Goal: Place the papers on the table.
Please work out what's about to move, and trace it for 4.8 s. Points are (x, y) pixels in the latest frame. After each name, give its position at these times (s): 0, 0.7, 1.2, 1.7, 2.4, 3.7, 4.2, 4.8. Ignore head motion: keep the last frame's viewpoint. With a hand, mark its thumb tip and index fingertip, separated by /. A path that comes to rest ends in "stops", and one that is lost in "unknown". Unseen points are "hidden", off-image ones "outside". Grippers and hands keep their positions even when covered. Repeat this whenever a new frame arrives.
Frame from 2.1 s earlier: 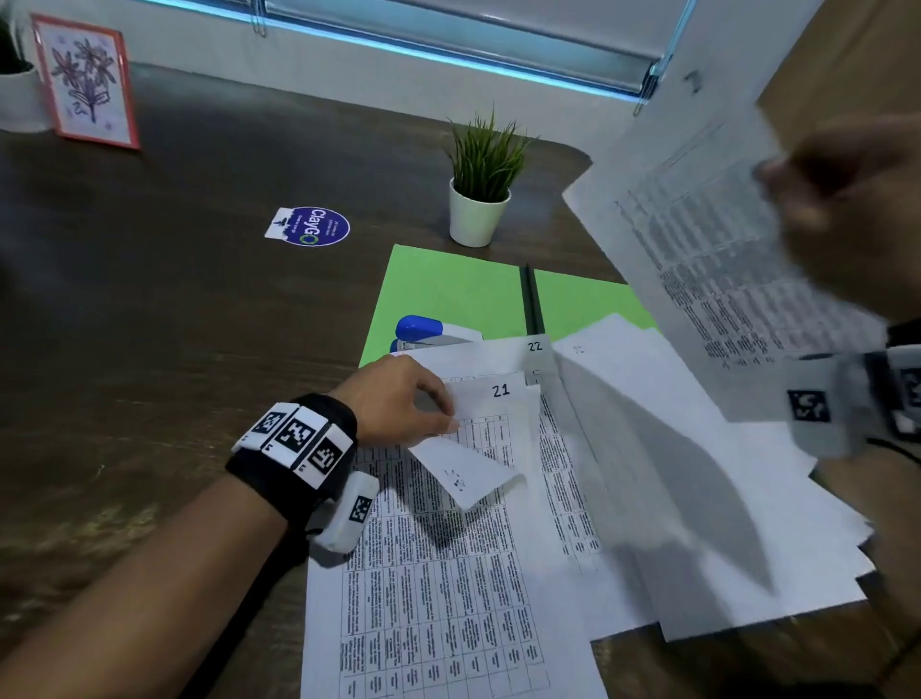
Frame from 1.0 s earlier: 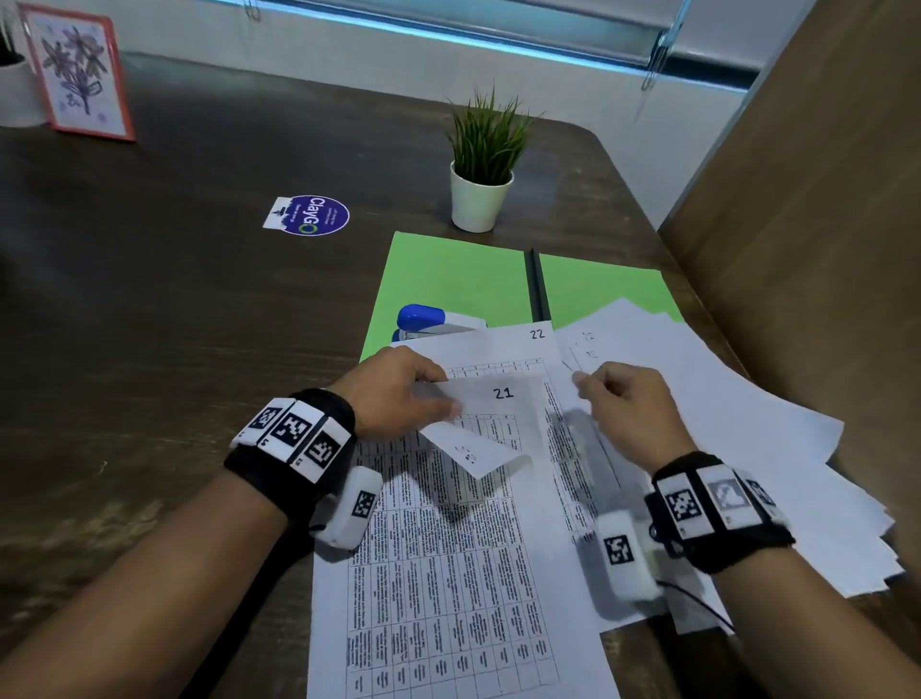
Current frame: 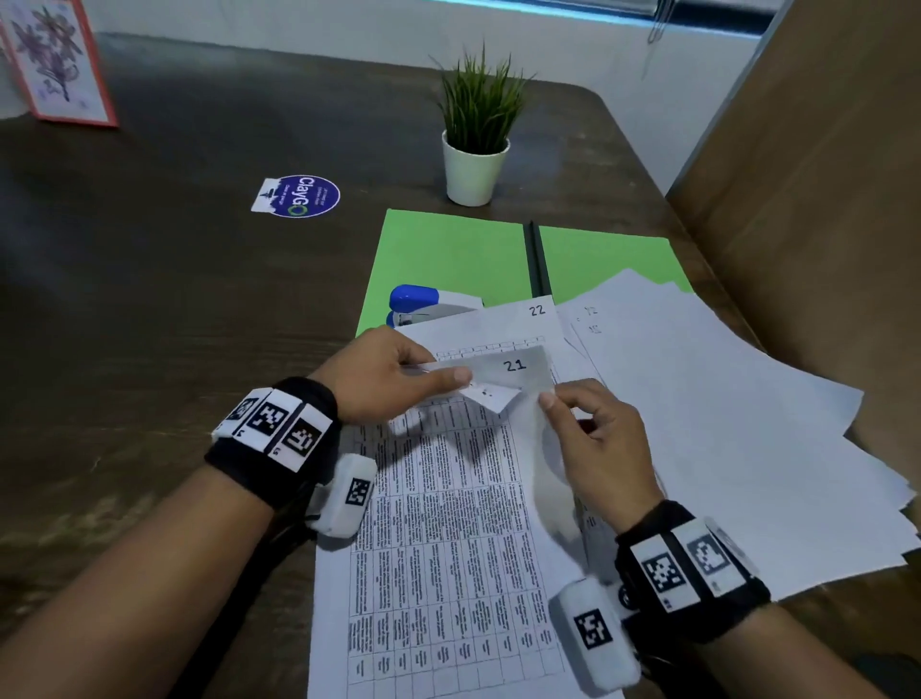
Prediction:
printed sheet numbered 21: (482, 461) (538, 478) (719, 313) (656, 212) (722, 391) (710, 398) hidden hidden
printed sheet numbered 22: (511, 331) (511, 331) (511, 331) (511, 331) (511, 331) (553, 437) (680, 249) (749, 278)
printed sheet numbered 25: (439, 548) (431, 557) (434, 529) stops
left hand: (471, 374)/(439, 400) (439, 378)/(408, 393) (449, 360)/(408, 395) (446, 376)/(433, 386) (445, 379)/(438, 390) (437, 384)/(440, 389) (433, 400)/(435, 394) (452, 394)/(438, 404)
right hand: (548, 394)/(539, 412) (598, 421)/(590, 445) (821, 161)/(823, 205) (737, 231)/(780, 247) (610, 372)/(621, 380) (549, 400)/(554, 419) (780, 187)/(780, 208) (705, 303)/(728, 329)

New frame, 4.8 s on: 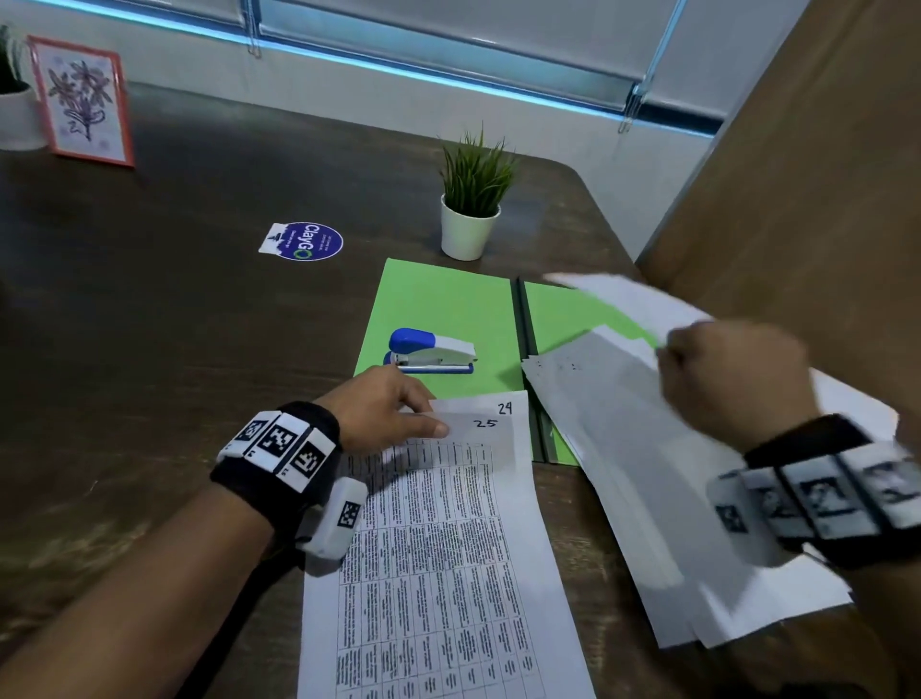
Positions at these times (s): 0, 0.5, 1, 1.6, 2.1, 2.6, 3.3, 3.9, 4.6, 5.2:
printed sheet numbered 22: (705, 339) (671, 437) (672, 450) (672, 450) (672, 450) (672, 450) hidden hidden hidden hidden
printed sheet numbered 23: hidden hidden hidden hidden (504, 419) (519, 418) (616, 440) (663, 423) (676, 442) (676, 442)
printed sheet numbered 24: (530, 512) (529, 515) (528, 501) (540, 521) (532, 535) (533, 540) (538, 517) (541, 523) (535, 526) (603, 493)
printed sheet numbered 25: (432, 555) (436, 550) (432, 552) (446, 554) (439, 561) (436, 553) (430, 539) (433, 543) (428, 542) (466, 523)
left hand: (449, 430)/(435, 439) (456, 432)/(446, 433) (451, 422)/(439, 432) (452, 424)/(457, 420) (449, 432)/(455, 405) (446, 423)/(451, 426) (447, 397)/(442, 413) (450, 402)/(446, 415) (444, 403)/(443, 415) (436, 391)/(448, 393)
right hand: (671, 358)/(691, 381) (598, 442)/(625, 455) (514, 424)/(531, 452) (543, 431)/(541, 397) (519, 450)/(506, 441) (540, 424)/(517, 417) (658, 350)/(663, 375) (572, 406)/(592, 417) (555, 397)/(537, 441) (596, 386)/(624, 417)

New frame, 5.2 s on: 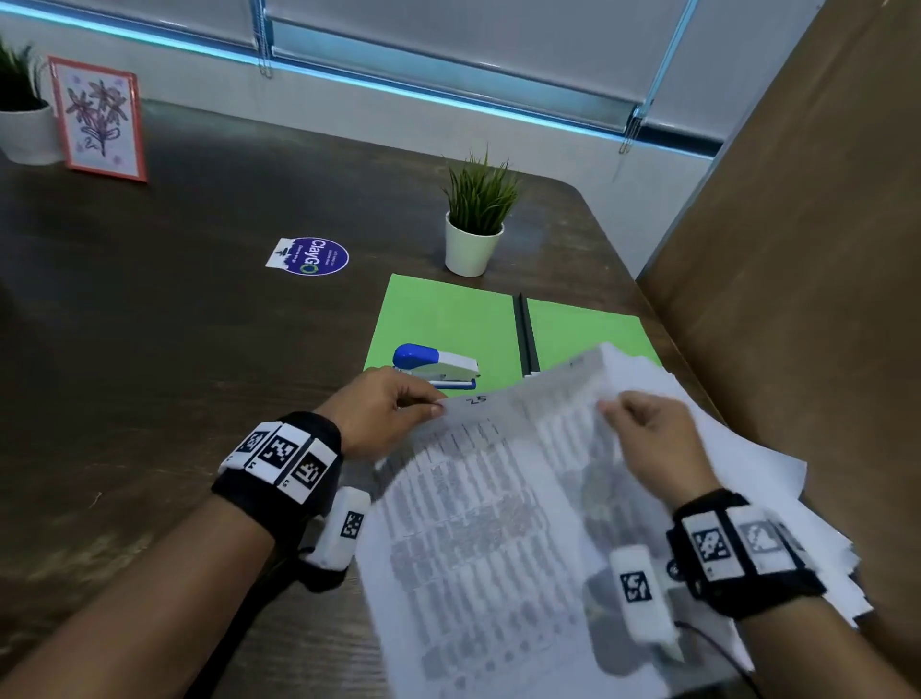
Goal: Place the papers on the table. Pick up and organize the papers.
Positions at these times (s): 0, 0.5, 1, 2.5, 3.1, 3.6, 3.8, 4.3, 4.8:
printed sheet numbered 24: (604, 512) (720, 237) (740, 488) hidden hidden hidden hidden hidden hidden
printed sheet numbered 25: (468, 540) (490, 544) (482, 539) (632, 405) (676, 514) hidden hidden hidden hidden
stack of white papers: (748, 490) (748, 490) (748, 490) (748, 490) (707, 518) (681, 504) (681, 508) (690, 518) (683, 515)
left hand: (439, 408)/(451, 409) (427, 399)/(440, 407) (427, 386)/(445, 394) (547, 371)/(554, 393) (587, 429)/(562, 408) (593, 460)/(554, 413) (586, 458)/(554, 416) (575, 455)/(551, 417) (570, 452)/(550, 419)
right hand: (598, 404)/(625, 436) (845, 132)/(825, 147) (588, 442)/(598, 446) (532, 459)/(535, 436) (678, 435)/(685, 443) (695, 417)/(720, 435) (676, 412)/(710, 428) (674, 429)/(719, 447) (686, 422)/(711, 439)

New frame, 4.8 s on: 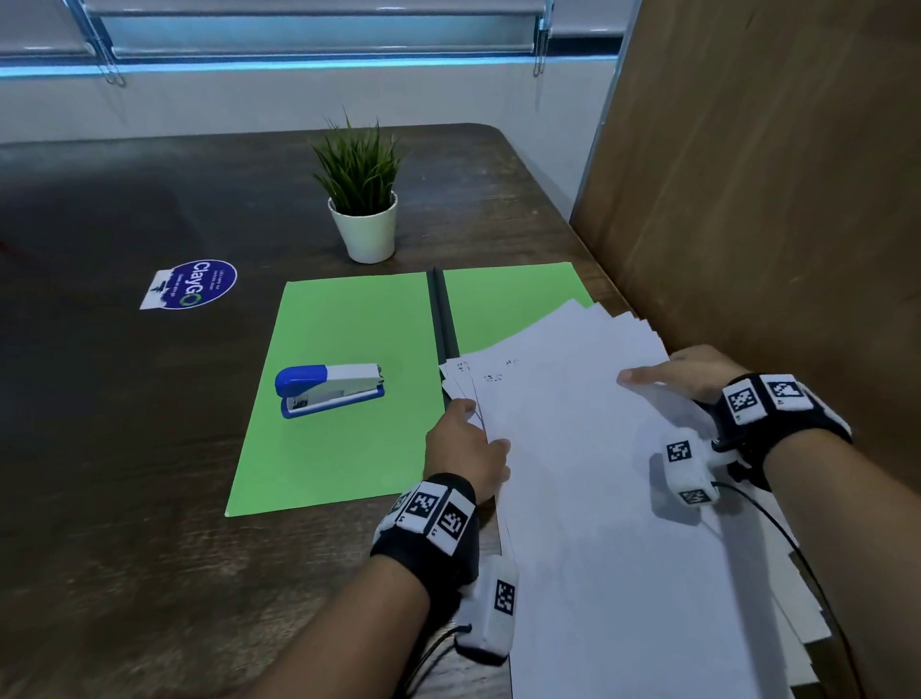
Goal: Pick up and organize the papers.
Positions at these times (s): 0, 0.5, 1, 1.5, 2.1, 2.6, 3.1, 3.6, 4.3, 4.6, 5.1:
stack of white papers: (612, 497) (607, 479) (500, 564) (481, 566) (413, 515) (340, 491) (335, 586) (339, 518) (349, 455) (307, 397) (301, 403)
left hand: (497, 441)/(474, 408) (508, 423)/(454, 387) (438, 473)/(436, 498) (430, 517)/(421, 510) (399, 373)/(393, 396) (305, 370)/(348, 368) (202, 471)/(274, 505) (278, 524)/(307, 494) (281, 401)/(271, 360) (215, 290)/(230, 285) (274, 403)/(261, 365)
right hand: (620, 377)/(653, 387) (656, 396)/(650, 390) (606, 480)/(636, 499) (587, 498)/(596, 493) (519, 387)/(529, 393) (594, 434)/(588, 454) (425, 526)/(462, 460) (456, 501)/(490, 446) (459, 397)/(469, 321) (463, 348)/(458, 337) (457, 366)/(461, 331)

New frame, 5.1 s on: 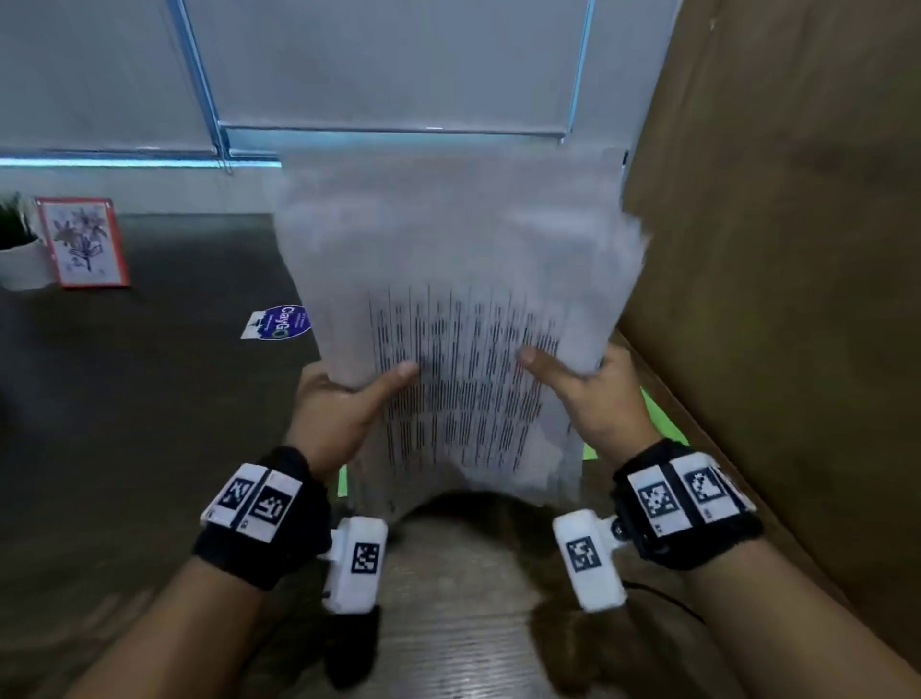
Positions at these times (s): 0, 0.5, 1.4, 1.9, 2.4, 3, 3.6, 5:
stack of white papers: (460, 339) (458, 349) (487, 384) (497, 359) (506, 428) (491, 432) (473, 394) (476, 383)
left hand: (408, 367)/(398, 346) (394, 332)/(382, 310) (464, 314)/(449, 330) (363, 370)/(369, 351) (402, 409)/(403, 391) (389, 408)/(390, 396) (433, 407)/(438, 386) (398, 391)/(399, 372)
right hand: (523, 352)/(527, 330) (528, 360)/(528, 338) (543, 304)/(595, 322) (636, 352)/(628, 325) (599, 446)/(595, 416) (588, 450)/(592, 425) (554, 456)/(522, 432) (548, 419)/(537, 393)

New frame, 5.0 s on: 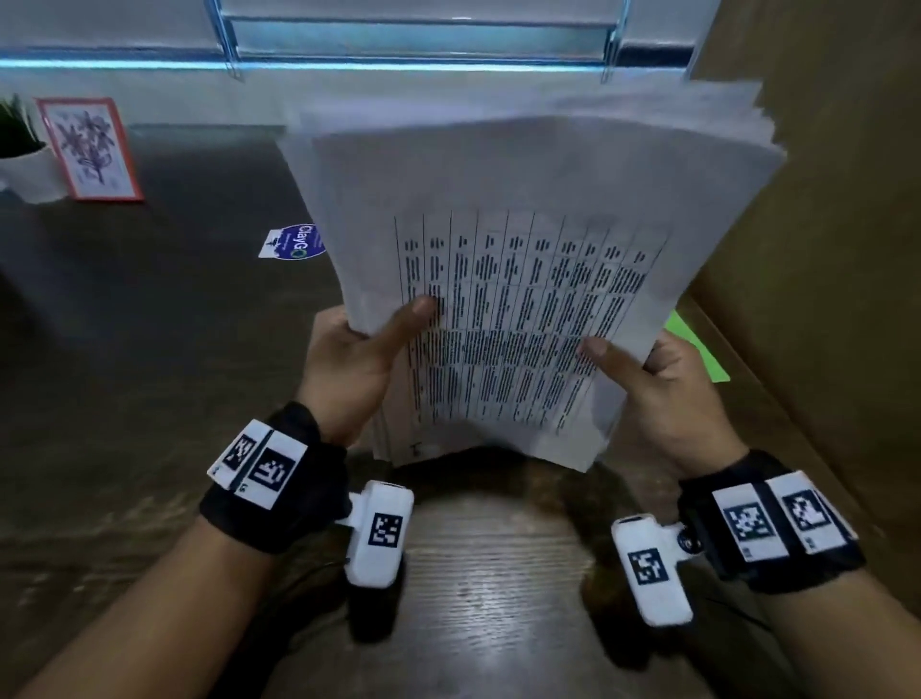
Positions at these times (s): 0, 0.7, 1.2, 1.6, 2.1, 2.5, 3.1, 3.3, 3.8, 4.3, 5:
stack of white papers: (511, 295) (502, 307) (515, 307) (479, 334) (517, 361) (542, 299) (539, 312) (524, 352) (526, 354) (529, 358) (535, 340)
left hand: (425, 301)/(425, 282) (426, 295)/(417, 268) (416, 297)/(422, 281) (374, 256)/(403, 274) (377, 309)/(320, 228) (382, 312)/(379, 289) (402, 312)/(399, 291) (402, 309)/(395, 295) (369, 270)/(384, 282) (351, 261)/(361, 263) (399, 316)/(403, 325)
right hand: (590, 339)/(579, 310) (577, 358)/(562, 350) (593, 352)/(581, 324) (645, 325)/(811, 151) (655, 313)/(648, 310) (691, 305)/(681, 293) (661, 334)/(651, 316) (651, 372)/(628, 346) (638, 372)/(634, 348) (650, 370)/(632, 344) (651, 349)/(642, 331)

